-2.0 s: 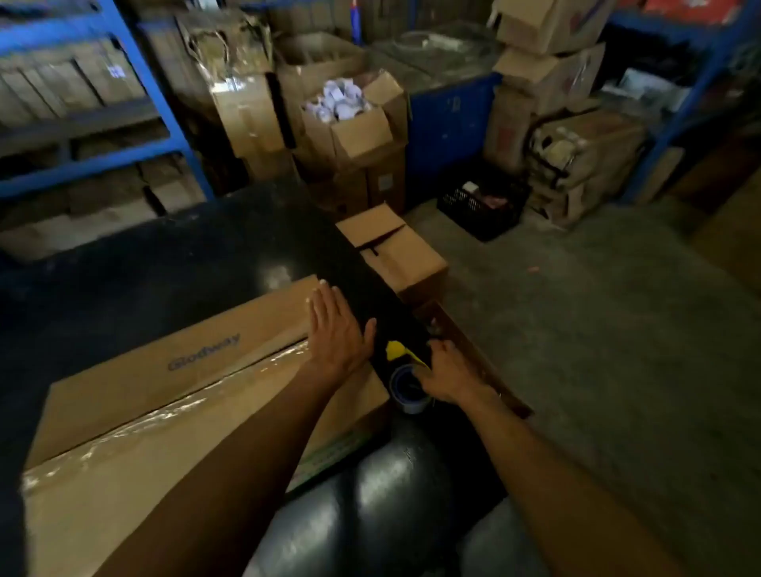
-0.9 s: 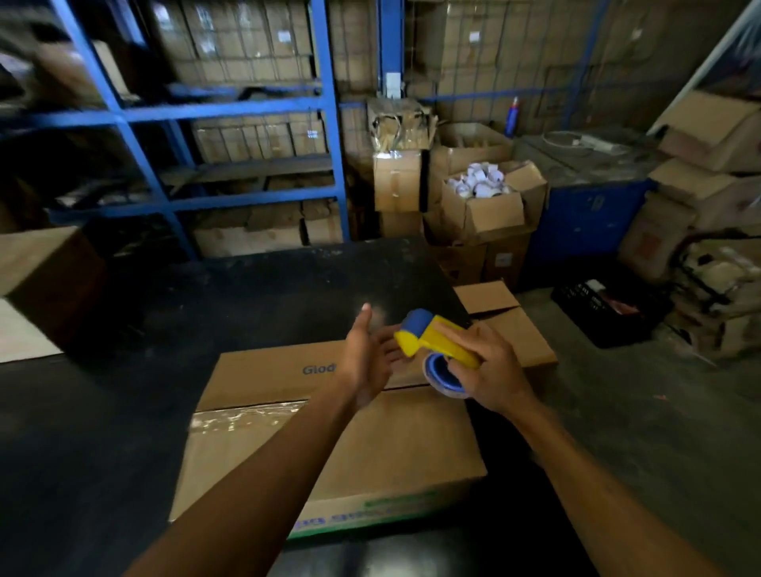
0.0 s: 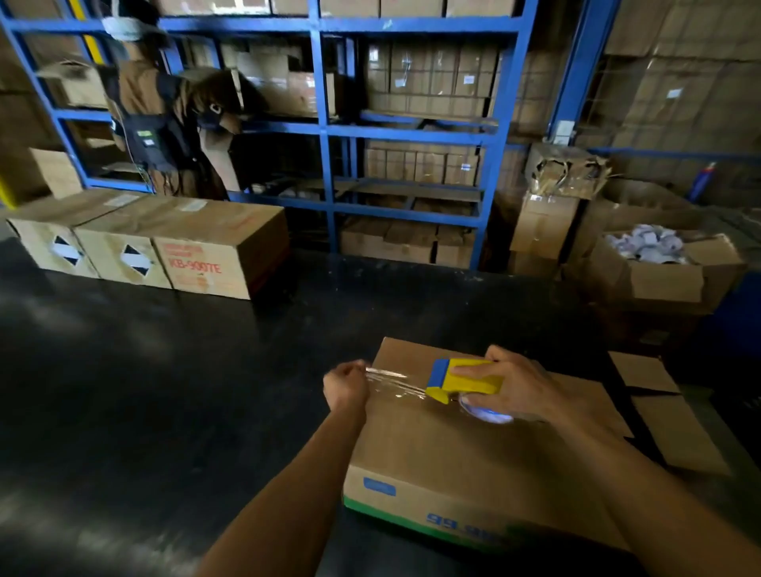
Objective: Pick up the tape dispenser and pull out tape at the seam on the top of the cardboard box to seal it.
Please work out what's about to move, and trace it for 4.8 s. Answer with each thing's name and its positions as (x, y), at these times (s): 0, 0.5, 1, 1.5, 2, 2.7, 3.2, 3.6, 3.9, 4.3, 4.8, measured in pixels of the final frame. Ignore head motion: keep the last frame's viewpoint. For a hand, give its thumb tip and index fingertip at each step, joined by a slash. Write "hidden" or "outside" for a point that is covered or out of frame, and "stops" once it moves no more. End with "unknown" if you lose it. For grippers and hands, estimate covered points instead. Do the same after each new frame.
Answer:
brown Glodway cardboard box: (482, 446) (482, 446) (482, 446) (482, 446) (482, 446) (489, 441) (499, 442) (504, 440) (507, 440) (497, 435) (500, 436)
yellow and blue tape dispenser: (468, 385) (460, 399) (457, 399) (459, 396) (515, 408) (525, 413) (592, 423) (599, 425) (662, 440) (667, 442) (679, 463)
left hand: (364, 367)/(372, 364) (358, 382)/(364, 381) (366, 385)/(351, 363) (400, 390)/(384, 367) (403, 389)/(384, 365) (467, 423)/(461, 397) (570, 464)/(525, 412) (574, 463)/(528, 406) (580, 465)/(533, 405) (631, 479)/(573, 415) (631, 480)/(577, 414)
right hand: (464, 399)/(458, 376) (457, 406)/(447, 379) (453, 409)/(447, 381) (454, 403)/(441, 381) (511, 421)/(495, 395) (522, 422)/(500, 400) (591, 434)/(561, 410) (597, 436)/(566, 410) (662, 451)/(626, 422) (666, 453)/(629, 422) (685, 483)/(648, 449)

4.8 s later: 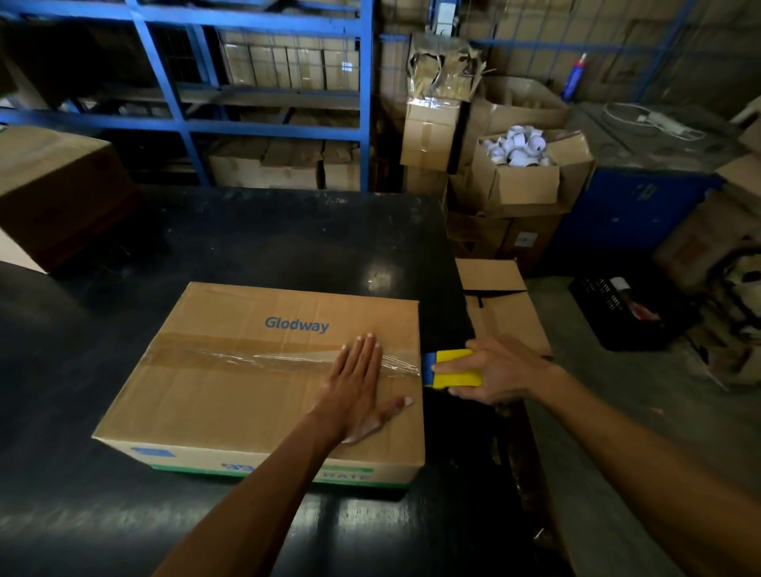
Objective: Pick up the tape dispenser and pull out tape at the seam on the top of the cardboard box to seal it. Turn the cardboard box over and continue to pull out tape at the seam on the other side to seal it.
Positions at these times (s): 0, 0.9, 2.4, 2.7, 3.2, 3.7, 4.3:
brown Glodway cardboard box: (276, 381) (277, 366) (272, 423) stops
yellow and blue tape dispenser: (455, 370) (466, 344) (219, 515) (298, 527) (313, 527) (317, 518) (318, 523)
left hand: (408, 396)/(376, 339) (392, 412)/(373, 347) (213, 451)/(235, 451) (156, 470)/(178, 473) (181, 503)/(186, 485) (189, 514)/(177, 469) (198, 524)/(230, 475)
right hand: (455, 389)/(435, 362) (456, 348)/(454, 315) (223, 548)/(206, 479) (303, 566)/(282, 495) outside/(294, 517) (329, 576)/(301, 514) outside/(297, 519)

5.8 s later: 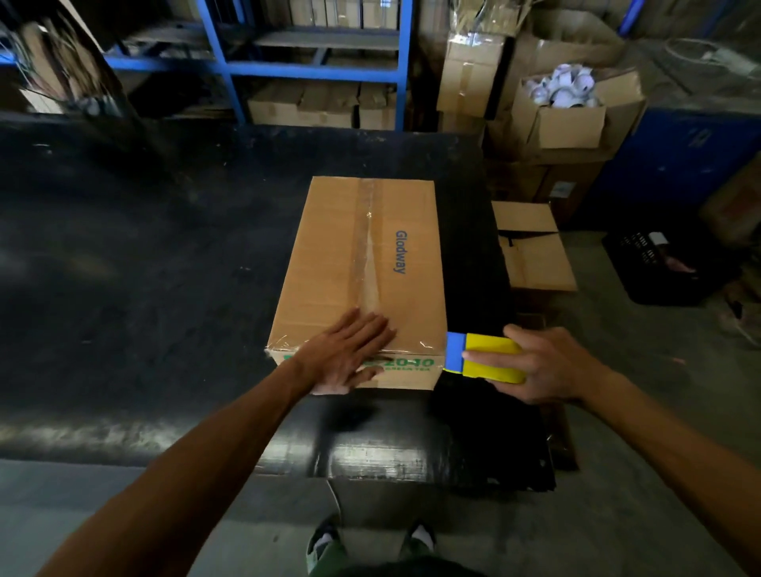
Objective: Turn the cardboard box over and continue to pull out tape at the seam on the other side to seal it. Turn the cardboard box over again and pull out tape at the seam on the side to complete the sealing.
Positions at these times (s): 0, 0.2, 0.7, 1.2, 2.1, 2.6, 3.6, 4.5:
brown Glodway cardboard box: (363, 280) (364, 283) (371, 280) (363, 281) (312, 287) (298, 268) (335, 267) (335, 267)
yellow and blue tape dispenser: (485, 358) (486, 356) (482, 357) (503, 308) (410, 253) (449, 261) (417, 270) (344, 314)
left hand: (381, 364)/(392, 325) (421, 360)/(429, 322) (421, 359)/(427, 322) (447, 351)/(407, 302) (244, 301)/(264, 254) (399, 332)/(370, 274) (355, 285)/(361, 287) (231, 307)/(247, 313)
right hand: (493, 389)/(468, 355) (496, 384)/(469, 348) (495, 394)/(470, 363) (500, 342)/(492, 309) (400, 243)/(418, 220) (442, 251)/(458, 233) (415, 278)/(417, 244) (352, 342)/(330, 306)

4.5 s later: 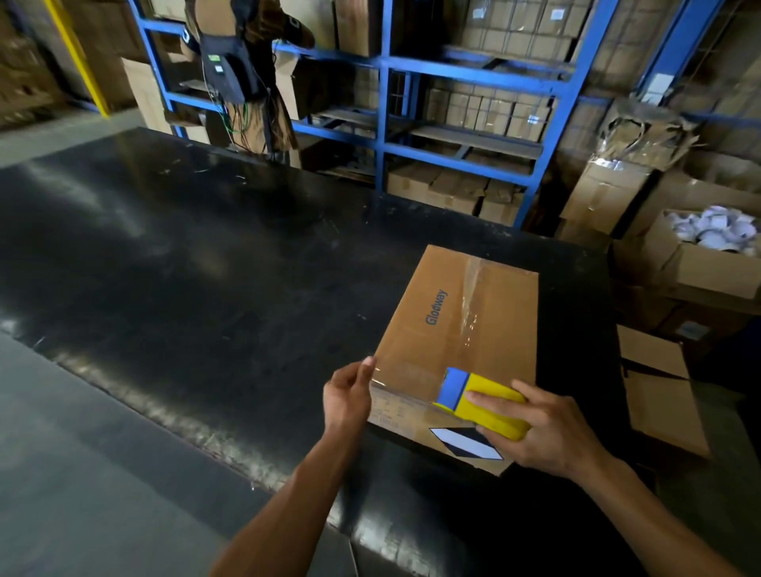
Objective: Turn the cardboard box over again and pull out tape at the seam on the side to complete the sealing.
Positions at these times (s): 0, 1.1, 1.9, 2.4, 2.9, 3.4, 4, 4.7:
yellow and blue tape dispenser: (480, 403) (452, 408) (515, 430) (531, 436) (541, 442) (585, 457) (582, 460) (574, 467)
left hand: (369, 357)/(377, 366) (357, 378)/(352, 342) (392, 392)/(409, 368) (463, 421)/(482, 393) (461, 419)/(481, 394) (461, 420)/(483, 394) (543, 455)/(548, 420) (541, 429)/(523, 386)
right hand: (482, 434)/(468, 391) (462, 453)/(447, 417) (521, 474)/(503, 429) (538, 481)/(517, 436) (542, 475)/(521, 434) (590, 504)/(566, 453) (575, 495)/(564, 457) (581, 460)/(578, 452)

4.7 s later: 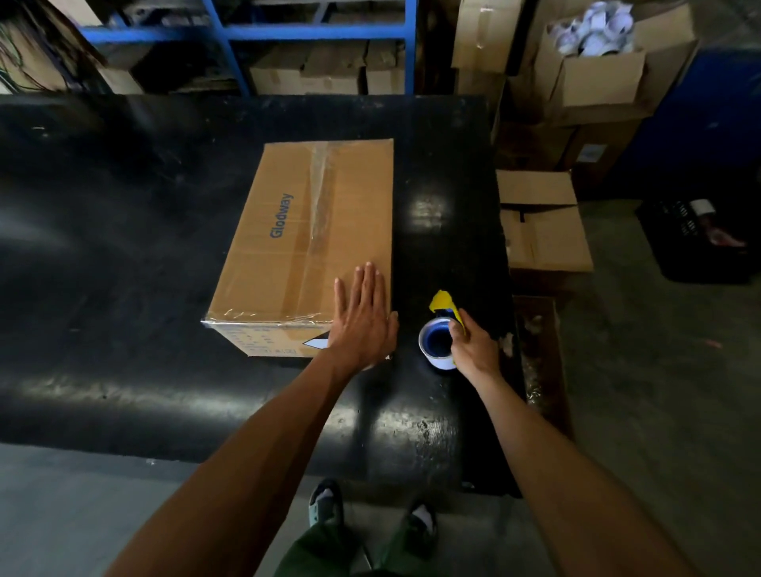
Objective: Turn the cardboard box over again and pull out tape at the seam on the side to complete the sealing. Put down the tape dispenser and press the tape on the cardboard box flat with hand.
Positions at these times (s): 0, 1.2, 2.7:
brown Glodway cardboard box: (312, 244) (282, 238) (277, 237)
left hand: (395, 310)/(376, 273) (259, 328)/(255, 275) (243, 281)/(238, 234)
right hand: (452, 322)/(454, 314) (285, 281)/(313, 256) (311, 277)/(336, 245)

